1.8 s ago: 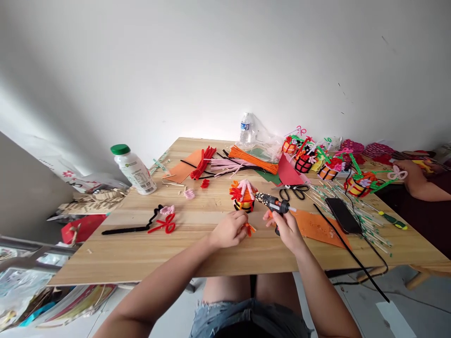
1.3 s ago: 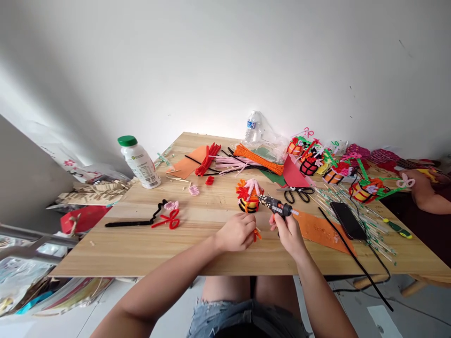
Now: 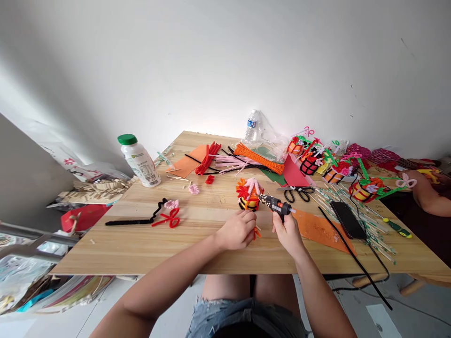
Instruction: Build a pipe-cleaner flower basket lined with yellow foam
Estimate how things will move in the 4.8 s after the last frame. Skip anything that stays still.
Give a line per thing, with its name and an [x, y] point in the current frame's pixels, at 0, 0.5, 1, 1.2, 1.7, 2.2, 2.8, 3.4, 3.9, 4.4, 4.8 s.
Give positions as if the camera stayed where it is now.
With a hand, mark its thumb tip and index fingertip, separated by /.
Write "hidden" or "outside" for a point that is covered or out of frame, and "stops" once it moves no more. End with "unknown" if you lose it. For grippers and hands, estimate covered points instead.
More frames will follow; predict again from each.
black hot glue gun: [276, 206] [275, 208] [277, 209] [274, 208] [272, 211] [274, 213] [267, 213] [273, 214] [275, 212] stops
left hand: [254, 231]/[254, 230] [250, 224]/[253, 223] stops
right hand: [274, 213]/[272, 217] [273, 215]/[271, 217] [273, 216]/[272, 223] [272, 215]/[270, 220] [270, 219]/[270, 207] [272, 221]/[274, 205] [267, 222]/[269, 204] [272, 222]/[273, 207] [272, 218]/[270, 208] stops

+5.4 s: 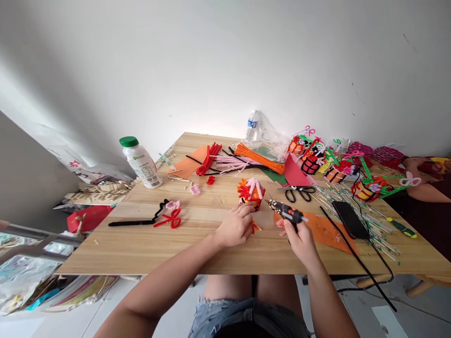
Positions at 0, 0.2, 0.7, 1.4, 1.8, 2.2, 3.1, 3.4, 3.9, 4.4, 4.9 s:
black hot glue gun: [288, 212] [310, 222] [302, 231] [308, 231] stops
orange pipe-cleaner flower: [254, 227] [254, 223] [255, 224] [255, 219] [254, 225] [256, 226] [255, 211] [256, 201] [255, 195] stops
left hand: [251, 224]/[255, 224] [253, 219]/[252, 223] [258, 220]/[253, 223] [255, 210]/[253, 217] [257, 216]/[254, 223] [256, 216]/[256, 223] [259, 216]/[254, 222] [252, 203]/[251, 207] [251, 198]/[251, 200] [252, 198]/[251, 201] [252, 198]/[254, 191]
right hand: [287, 220]/[281, 222] [305, 230]/[308, 214] [295, 232]/[294, 215] [258, 211]/[255, 210] [257, 217]/[251, 215] [256, 219]/[253, 219] [261, 209]/[262, 210] [261, 196]/[262, 198] [260, 193]/[259, 194] stops

